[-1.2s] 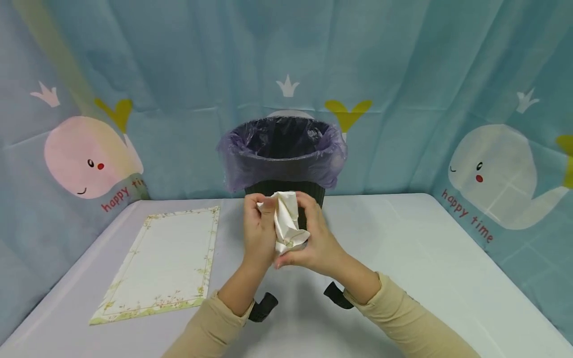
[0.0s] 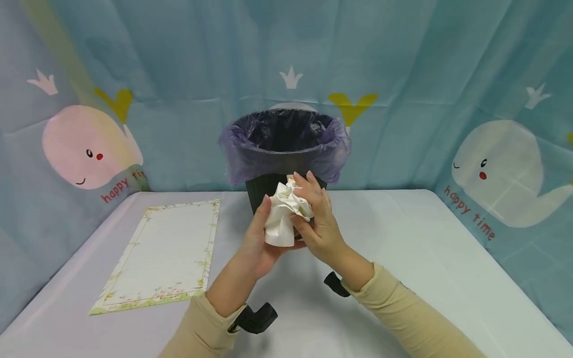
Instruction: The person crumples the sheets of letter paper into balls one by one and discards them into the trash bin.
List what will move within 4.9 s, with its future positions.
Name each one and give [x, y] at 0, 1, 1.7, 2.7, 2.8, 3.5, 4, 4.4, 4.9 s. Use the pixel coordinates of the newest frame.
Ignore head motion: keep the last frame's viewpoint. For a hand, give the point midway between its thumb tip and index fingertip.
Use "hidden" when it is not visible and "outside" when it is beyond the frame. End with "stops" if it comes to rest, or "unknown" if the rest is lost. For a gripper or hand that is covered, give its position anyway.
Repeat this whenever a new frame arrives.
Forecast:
white floral letter paper: [286, 211] [282, 212] [288, 207] [287, 214] [288, 213] [300, 217] [291, 211] [290, 207] [291, 201]
left hand: [279, 197] [269, 190] [270, 194] [269, 203] [270, 205] [284, 206] [275, 210] [272, 209] [279, 210]
right hand: [289, 205] [289, 199] [288, 191] [280, 205] [284, 205] [295, 206] [292, 195] [285, 217] [291, 210]

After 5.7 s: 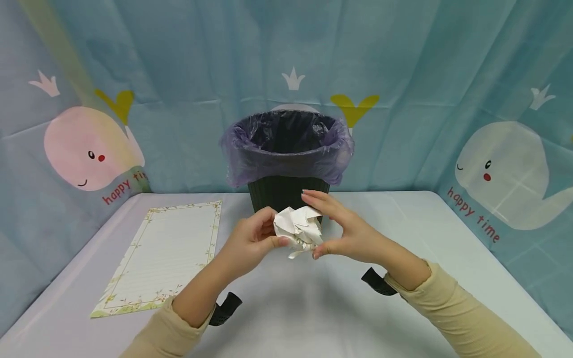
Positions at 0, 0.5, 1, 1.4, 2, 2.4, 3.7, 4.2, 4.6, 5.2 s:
white floral letter paper: [298, 230] [300, 238] [300, 224] [296, 226] [303, 238] [308, 250] [297, 233] [300, 236] [305, 242] [305, 247]
left hand: [282, 237] [286, 241] [287, 227] [287, 228] [285, 244] [293, 255] [292, 232] [295, 237] [299, 247] [298, 253]
right hand: [301, 225] [295, 244] [295, 235] [294, 235] [304, 230] [299, 259] [293, 242] [297, 241] [300, 244] [298, 259]

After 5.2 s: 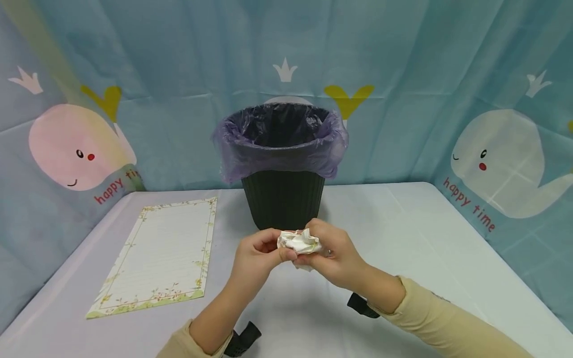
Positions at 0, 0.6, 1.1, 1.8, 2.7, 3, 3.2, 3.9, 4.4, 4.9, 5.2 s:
white floral letter paper: [299, 244] [290, 227] [300, 248] [297, 234] [296, 226] [302, 230] [303, 230] [301, 224] [296, 223] [295, 218] [299, 216]
left hand: [292, 250] [289, 229] [288, 245] [288, 235] [290, 229] [294, 226] [296, 231] [292, 224] [288, 223] [287, 217] [289, 215]
right hand: [292, 256] [284, 233] [293, 250] [293, 240] [298, 224] [304, 216] [303, 213] [297, 222] [296, 216] [291, 212] [289, 218]

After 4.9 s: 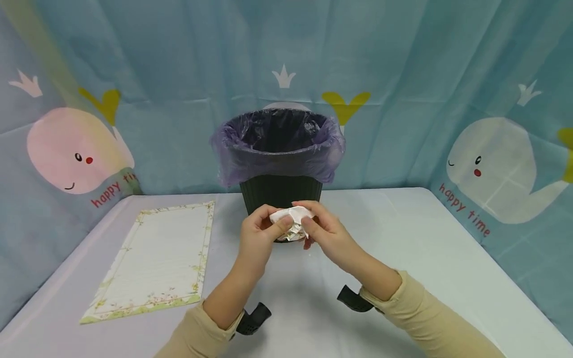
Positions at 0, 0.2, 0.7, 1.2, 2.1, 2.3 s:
white floral letter paper: [293, 222] [297, 220] [301, 208] [309, 213] [320, 177] [318, 119]
left hand: [285, 221] [287, 219] [291, 212] [275, 196] [214, 131] [214, 131]
right hand: [289, 215] [287, 221] [294, 206] [305, 210] [318, 168] [317, 108]

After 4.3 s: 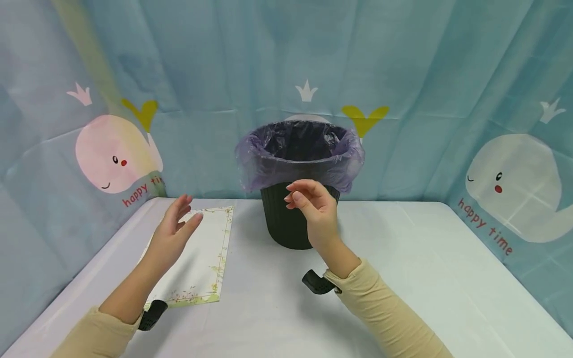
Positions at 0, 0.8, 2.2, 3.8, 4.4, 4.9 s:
white floral letter paper: [195, 255] [195, 255] [189, 246] [272, 232] [293, 211] [318, 213]
left hand: [184, 204] [154, 253] [166, 259] [255, 236] [244, 210] [292, 229]
right hand: [285, 192] [220, 239] [210, 258] [277, 233] [297, 232] [303, 227]

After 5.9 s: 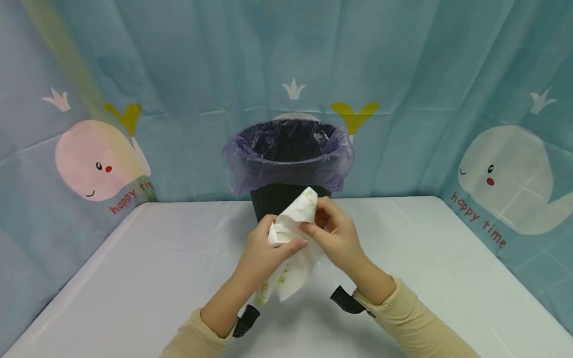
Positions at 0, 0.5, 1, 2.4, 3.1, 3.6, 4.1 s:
white floral letter paper: [292, 239] [275, 239] [285, 234] [295, 248] [291, 227] [296, 221] [292, 231]
left hand: [292, 236] [277, 226] [277, 206] [287, 227] [286, 222] [291, 226] [285, 227]
right hand: [298, 216] [279, 243] [270, 249] [290, 231] [288, 228] [297, 224] [292, 226]

